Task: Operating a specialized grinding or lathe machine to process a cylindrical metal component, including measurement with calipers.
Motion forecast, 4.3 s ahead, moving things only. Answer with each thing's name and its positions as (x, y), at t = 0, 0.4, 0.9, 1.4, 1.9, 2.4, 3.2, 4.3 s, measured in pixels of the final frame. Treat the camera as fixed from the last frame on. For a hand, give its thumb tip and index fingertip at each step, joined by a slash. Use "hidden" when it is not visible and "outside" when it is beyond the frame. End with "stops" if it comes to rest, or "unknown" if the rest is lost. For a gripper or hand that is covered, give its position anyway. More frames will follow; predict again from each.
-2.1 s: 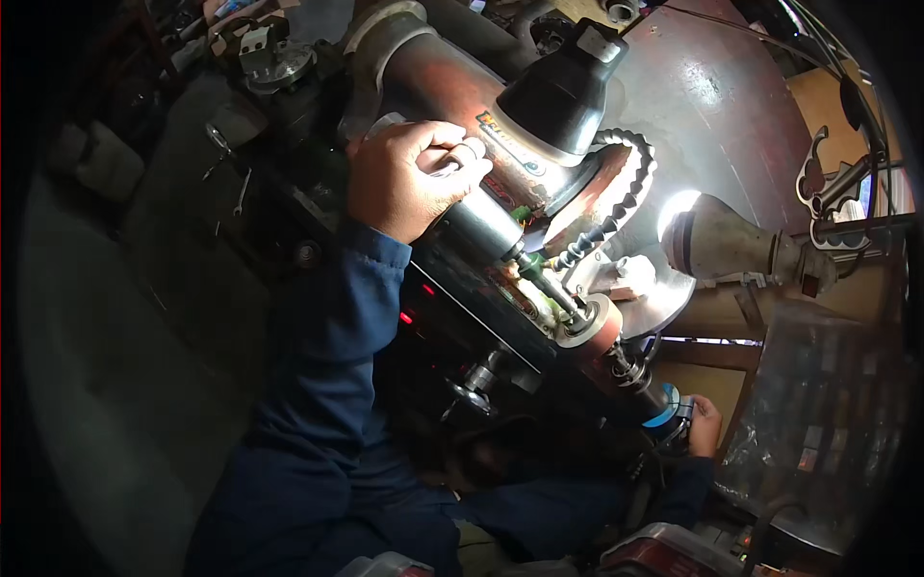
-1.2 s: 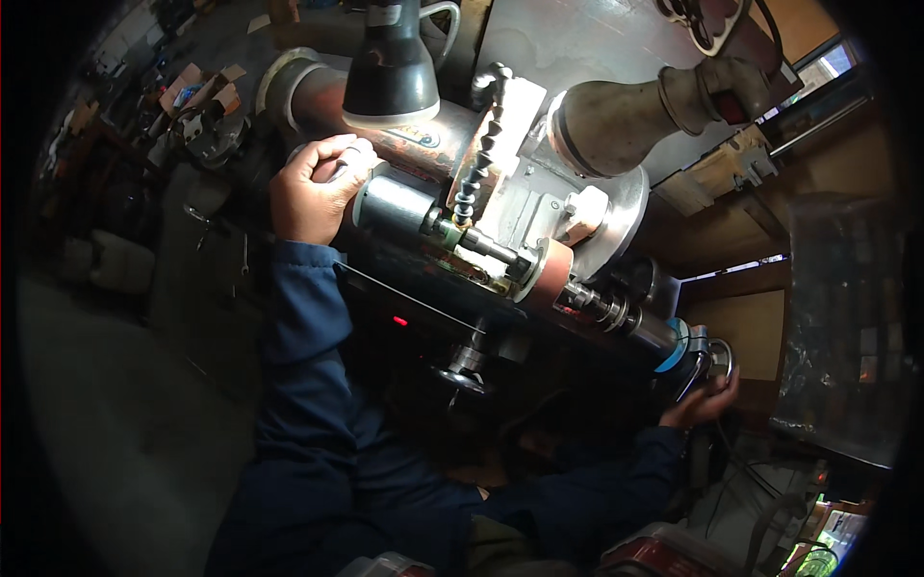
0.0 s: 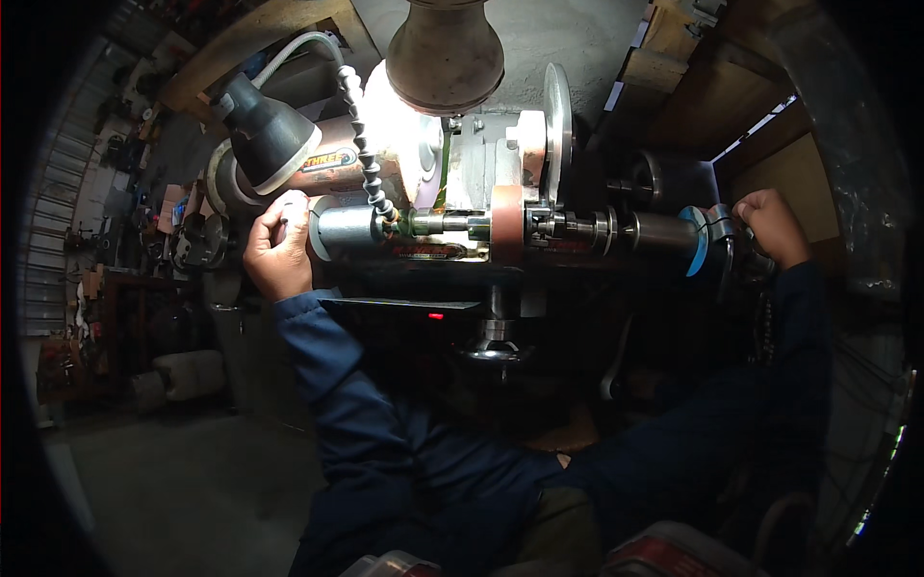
left hand: (300, 205)/(289, 198) (297, 205)/(288, 199) (294, 209)/(285, 203) (290, 209)/(282, 203) (286, 211)/(278, 204) (289, 207)/(281, 200) (283, 211)/(275, 203) (259, 208)/(259, 199)
right hand: (741, 210)/(738, 217) (765, 210)/(763, 203) (750, 286)/(775, 263) (759, 211)/(757, 205) (760, 213)/(757, 206) (775, 253)/(776, 238) (773, 260)/(779, 240) (764, 259)/(772, 247)

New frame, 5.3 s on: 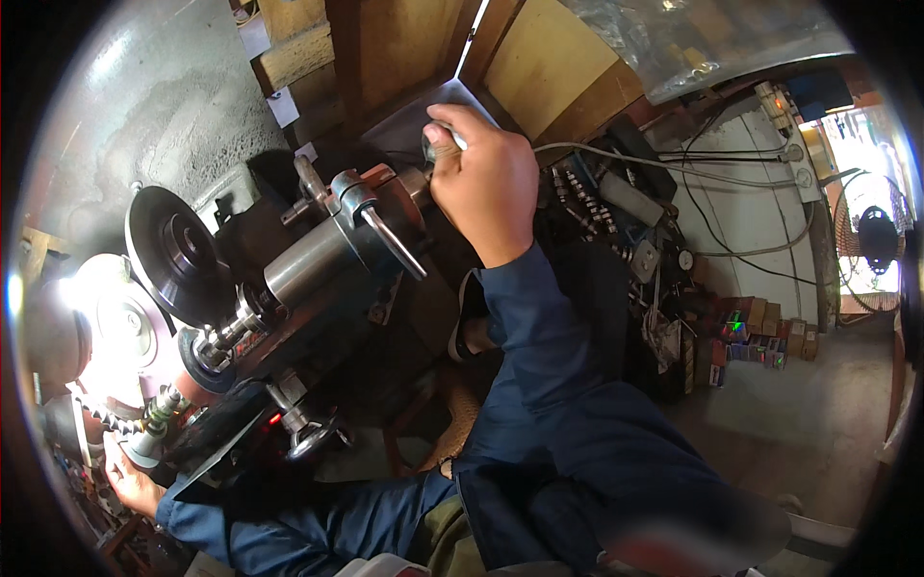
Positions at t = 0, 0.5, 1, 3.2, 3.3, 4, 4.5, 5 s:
chrome spoked spindle handwheel: (445, 149) (462, 149) (460, 143) (461, 153) (463, 152) (505, 146) (481, 145) (464, 151)
right hand: (435, 130)/(438, 115) (494, 170)/(503, 144) (449, 117)/(455, 104) (502, 162)/(502, 132) (519, 176)/(518, 136) (503, 157)/(512, 129) (468, 120)/(474, 102) (480, 141)/(482, 118)

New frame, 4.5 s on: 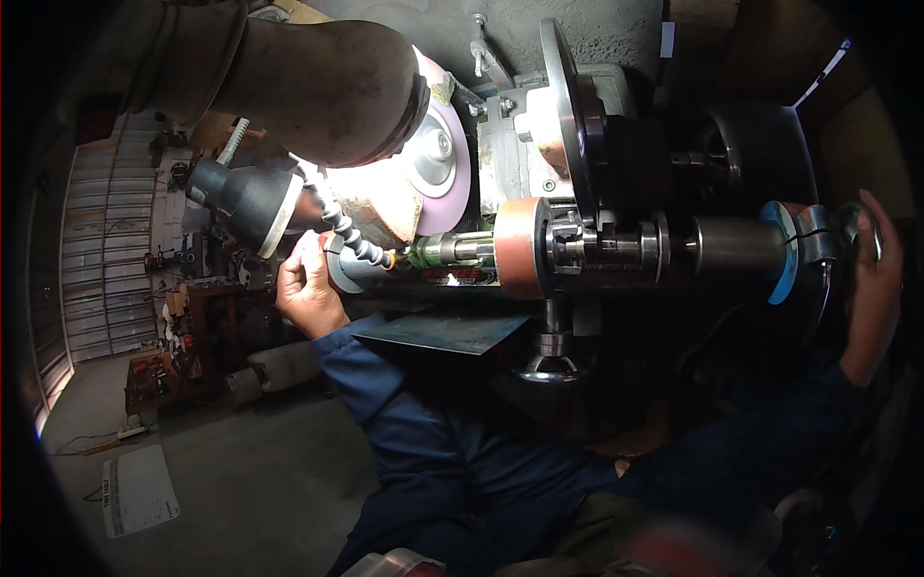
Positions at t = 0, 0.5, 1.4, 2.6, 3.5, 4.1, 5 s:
chrome spoked spindle handwheel: (858, 239) (855, 242) (861, 249) (861, 245) (869, 217) (873, 238) (877, 222)
left hand: (311, 246)/(305, 237) (312, 244)/(307, 237) (322, 240)/(314, 234) (330, 233)/(320, 230) (335, 226)/(320, 228) (333, 232)/(319, 234) (328, 232)/(319, 233)
right hand: (864, 212)/(866, 193) (873, 250)/(876, 225) (878, 264)/(888, 239) (867, 304)/(888, 262) (856, 183)/(850, 181) (886, 241)/(887, 213) (875, 187)/(870, 181)

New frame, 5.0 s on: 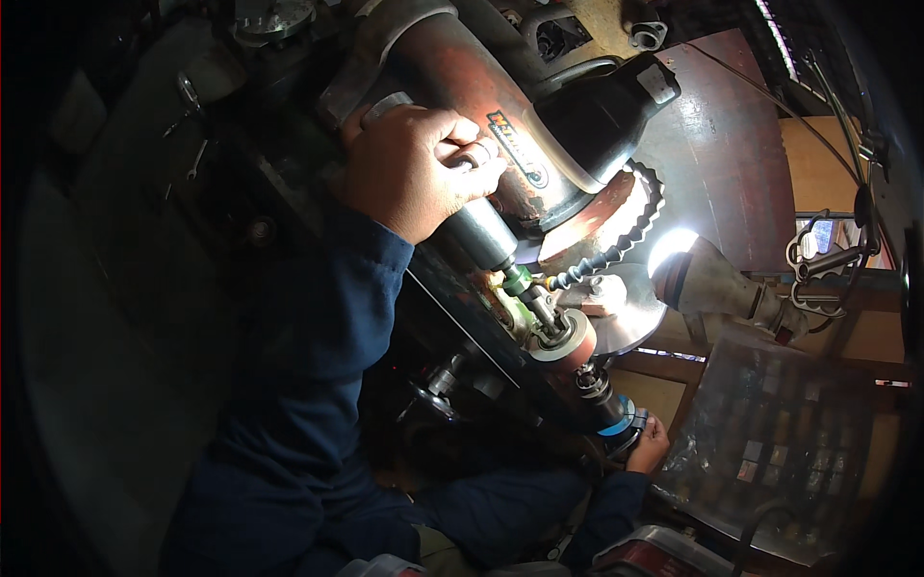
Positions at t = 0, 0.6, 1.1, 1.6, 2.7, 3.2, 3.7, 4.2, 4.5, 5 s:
chrome spoked spindle handwheel: (640, 431) (639, 434) (643, 434) (641, 433) (632, 435) (632, 436) (628, 427) (631, 433) (632, 435) (620, 436)
left hand: (491, 163)/(472, 139) (491, 159)/(472, 140) (480, 165)/(467, 137) (469, 154)/(465, 129) (462, 150)/(460, 129) (460, 149)/(456, 126) (449, 136)/(445, 119) (428, 122)/(427, 104) (421, 118)/(423, 105) (421, 114)/(417, 101)
right hand: (651, 418)/(647, 415) (652, 435)/(654, 427) (654, 423)/(651, 418) (652, 431)/(651, 425) (643, 448)/(647, 439) (632, 460)/(641, 451) (646, 410)/(645, 406) (644, 440)/(646, 433) (636, 457)/(639, 445) (614, 454)/(618, 449)

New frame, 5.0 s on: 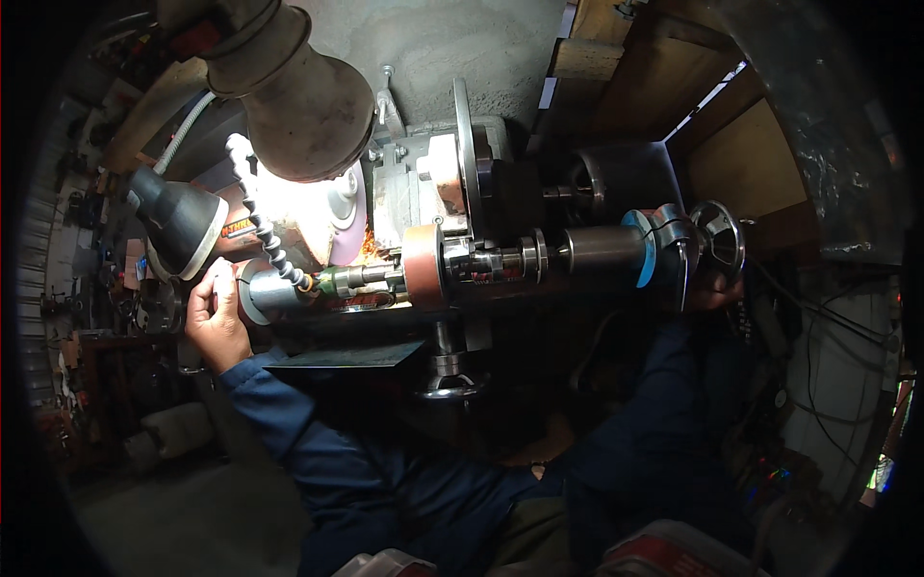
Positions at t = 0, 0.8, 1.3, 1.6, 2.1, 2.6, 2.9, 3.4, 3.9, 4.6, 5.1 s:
chrome spoked spindle handwheel: (718, 239) (715, 229) (728, 229) (726, 227) (720, 229) (720, 228) (724, 233) (723, 232) (700, 219) (720, 234) (705, 221)
left hand: (223, 274)/(219, 267) (237, 267)/(229, 259) (242, 264)/(230, 259) (238, 267)/(229, 260) (234, 272)/(224, 263) (231, 271)/(224, 265) (231, 271)/(222, 265) (227, 272)/(219, 266) (210, 275)/(209, 270) (413, 365)/(414, 346) (405, 369)/(401, 355)
right hand: (724, 273)/(733, 254) (706, 189)/(711, 194) (734, 214)/(738, 202) (740, 231)/(747, 215) (745, 253)/(753, 231) (740, 228)/(743, 213) (743, 247)/(751, 228) (739, 223)/(742, 210) (703, 159)/(718, 158) (727, 260)/(743, 229) (725, 202)/(724, 185)

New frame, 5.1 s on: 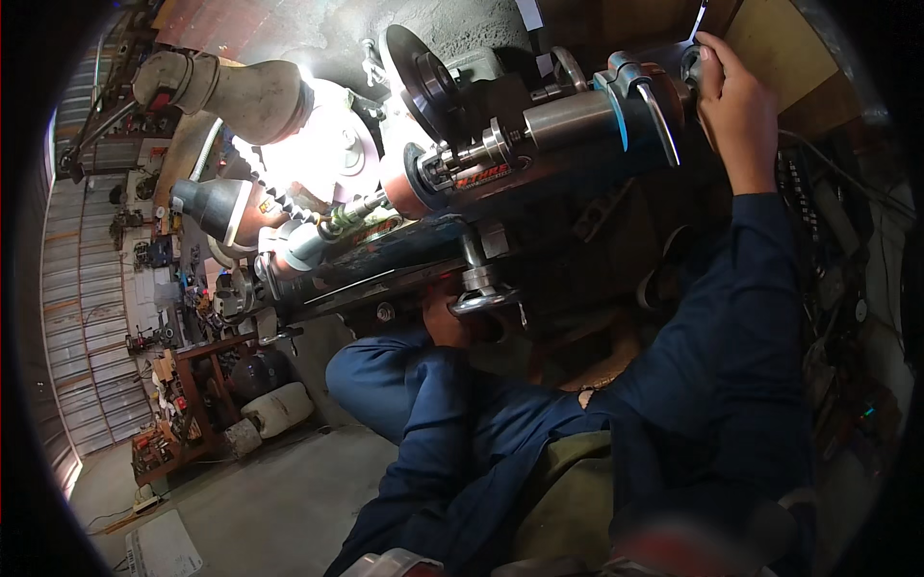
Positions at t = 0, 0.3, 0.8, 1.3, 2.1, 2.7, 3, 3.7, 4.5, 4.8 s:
chrome spoked spindle handwheel: (696, 78) (699, 76) (702, 76) (707, 78) (715, 90) (711, 87) (715, 87) stops
left hand: (459, 299)/(453, 287) (465, 296)/(457, 284) (449, 287)/(472, 272) (452, 285)/(476, 270) (272, 246)/(266, 238) (270, 250)/(266, 245) (271, 251)/(266, 246) (270, 249)/(267, 246) (274, 245)/(268, 243) (278, 241)/(269, 239)
right hand: (706, 49)/(703, 35) (688, 37)/(692, 38) (704, 48)/(703, 38) (726, 79)/(723, 60) (727, 113)/(747, 86) (731, 73)/(723, 47) (721, 62)/(712, 42) (712, 64)/(708, 52) (703, 56)/(700, 52) (705, 60)/(704, 60)

